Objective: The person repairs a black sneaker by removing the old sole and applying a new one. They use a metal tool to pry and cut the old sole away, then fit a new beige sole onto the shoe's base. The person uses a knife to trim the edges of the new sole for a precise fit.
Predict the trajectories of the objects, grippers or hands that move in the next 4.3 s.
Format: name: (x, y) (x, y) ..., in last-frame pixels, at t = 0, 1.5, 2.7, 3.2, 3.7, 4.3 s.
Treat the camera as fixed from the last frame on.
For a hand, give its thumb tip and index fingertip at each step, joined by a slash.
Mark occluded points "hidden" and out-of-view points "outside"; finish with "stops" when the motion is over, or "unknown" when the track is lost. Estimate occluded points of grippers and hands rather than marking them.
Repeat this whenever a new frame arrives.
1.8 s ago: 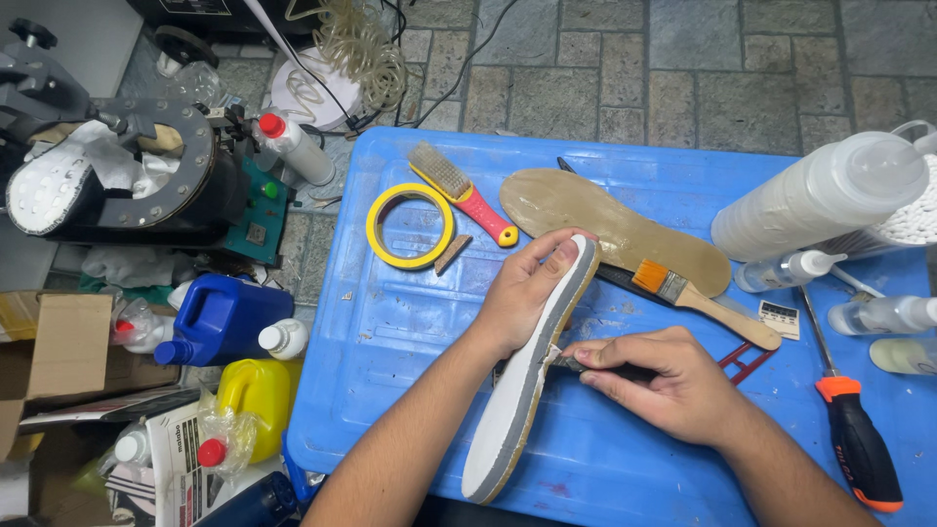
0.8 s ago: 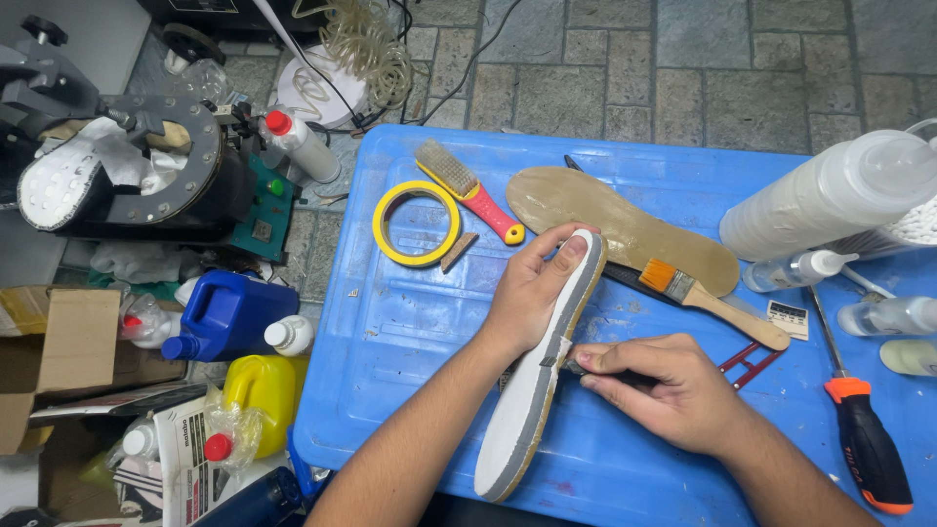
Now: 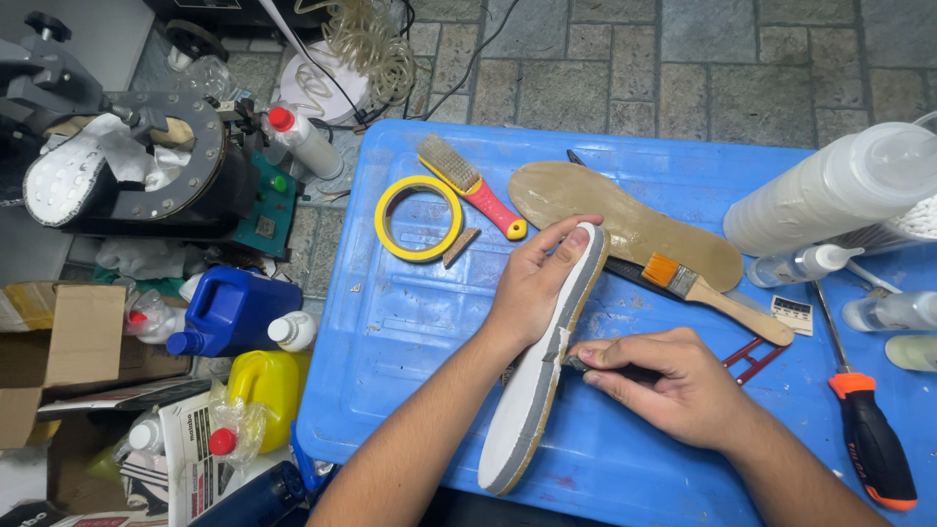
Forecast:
dark-handled trimming knife: (608, 370) (612, 374) (608, 384) (609, 382) (603, 390) (625, 354)
left hand: (581, 236)/(600, 226) (579, 236)/(605, 221) (580, 240)/(599, 222) (570, 234)/(594, 216) (556, 230)/(582, 215) (563, 253)/(561, 212)
right hand: (596, 380)/(588, 364) (604, 388)/(592, 369) (596, 399)/(585, 380) (600, 396)/(587, 378) (598, 406)/(587, 385) (597, 370)/(591, 341)

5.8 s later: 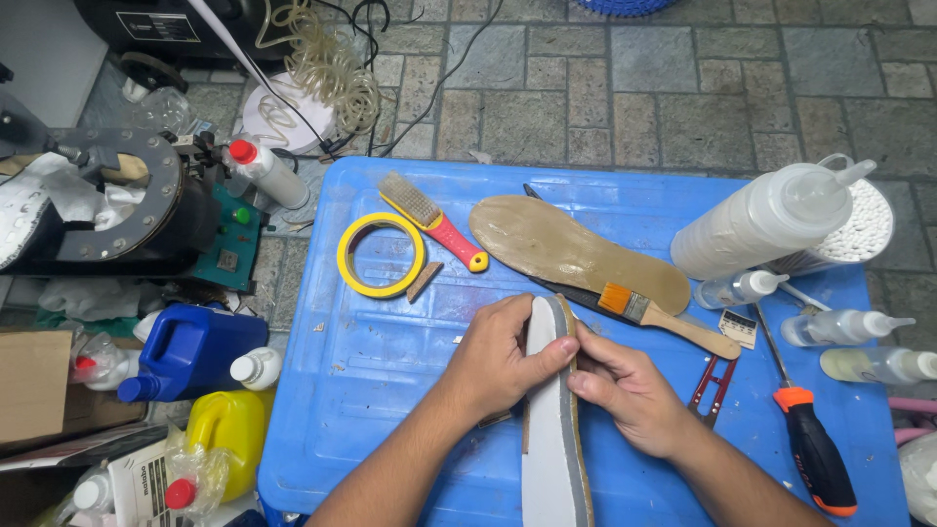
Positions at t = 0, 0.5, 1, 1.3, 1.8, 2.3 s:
white shoe sole with grey edge: (553, 420) (579, 340) (599, 341) (601, 342) (606, 339) (619, 354)
left hand: (577, 346)/(556, 324) (548, 311)/(523, 295) (557, 322)/(560, 309) (552, 316)/(561, 305) (495, 296)/(497, 297) (524, 318)/(507, 282)
right hand: (577, 377)/(558, 317) (585, 353)/(578, 301) (578, 374)/(607, 299) (571, 379)/(601, 312) (609, 352)/(608, 289) (611, 360)/(608, 309)

